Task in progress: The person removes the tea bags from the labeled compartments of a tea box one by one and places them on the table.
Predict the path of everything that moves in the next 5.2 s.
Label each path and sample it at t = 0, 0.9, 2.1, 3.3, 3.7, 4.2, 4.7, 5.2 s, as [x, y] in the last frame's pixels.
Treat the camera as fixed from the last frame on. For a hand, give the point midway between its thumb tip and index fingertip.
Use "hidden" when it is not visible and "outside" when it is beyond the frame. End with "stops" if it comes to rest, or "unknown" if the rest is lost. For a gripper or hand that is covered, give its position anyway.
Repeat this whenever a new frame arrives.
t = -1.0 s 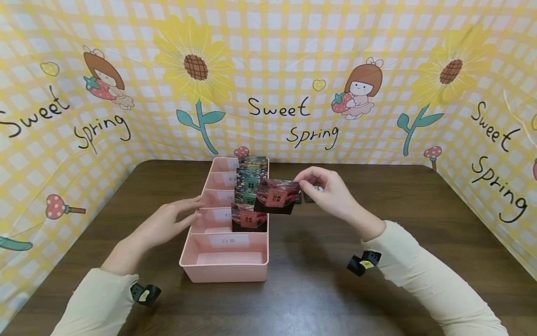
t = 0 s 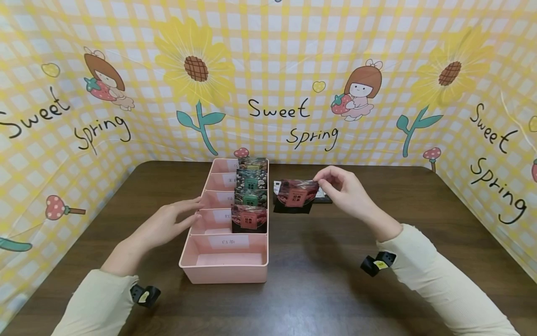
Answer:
red and black tea bag: [295, 196] [319, 196] [343, 187] [348, 185] [346, 186] [345, 187] stops
right hand: [307, 181] [326, 177] [349, 171] [352, 171] [350, 174] [348, 176] stops

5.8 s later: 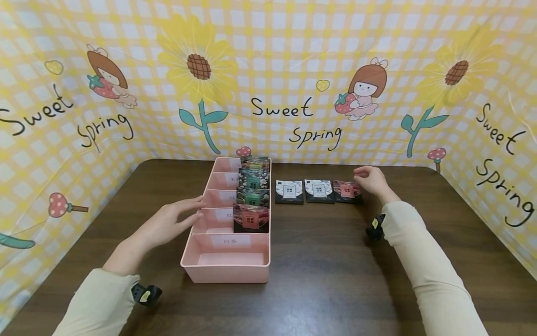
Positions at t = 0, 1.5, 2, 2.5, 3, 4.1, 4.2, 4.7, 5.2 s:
red and black tea bag: [251, 219] [251, 219] [251, 219] [251, 219] [251, 218] [250, 210] [251, 208] [254, 200] [262, 197]
right hand: [344, 174] [285, 188] [266, 201] [257, 206] [255, 207] [258, 195] [259, 193] [266, 185] [274, 182]

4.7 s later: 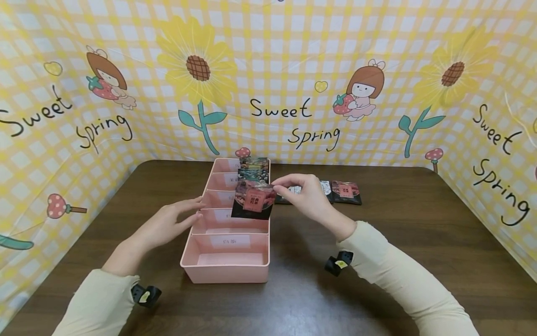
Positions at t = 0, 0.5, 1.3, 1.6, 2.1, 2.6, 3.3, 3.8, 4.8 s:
red and black tea bag: [253, 201] [261, 198] [277, 195] [283, 194] [291, 195] [292, 199] [290, 208] [288, 215] [289, 220]
right hand: [265, 185] [273, 183] [288, 181] [294, 180] [300, 182] [300, 187] [295, 193] [292, 199] [291, 204]

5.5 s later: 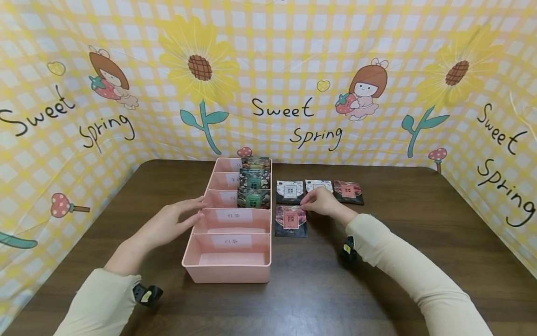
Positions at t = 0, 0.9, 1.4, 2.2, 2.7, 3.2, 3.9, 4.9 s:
right hand: [292, 206] [296, 194] [290, 190] [267, 183] [262, 184] [257, 187] stops

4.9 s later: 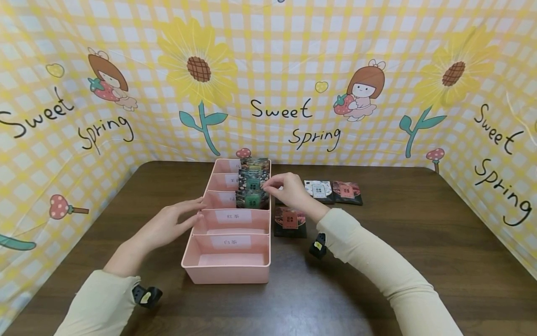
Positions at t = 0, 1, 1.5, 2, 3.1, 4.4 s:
green and black tea bag: [253, 198] [254, 186] [259, 182] [269, 184] [289, 191] [327, 213]
right hand: [255, 188] [263, 172] [270, 169] [277, 171] [298, 177] [331, 196]

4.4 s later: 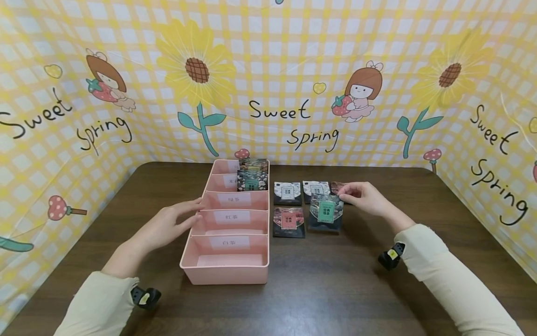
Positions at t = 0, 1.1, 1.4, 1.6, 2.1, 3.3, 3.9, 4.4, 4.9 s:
green and black tea bag: [326, 213] [322, 219] [321, 220] [321, 221] [316, 221] [316, 221] [316, 221] [316, 221] hidden
right hand: [329, 197] [321, 204] [320, 205] [321, 205] [317, 200] [275, 177] [262, 173] [257, 174] [257, 174]

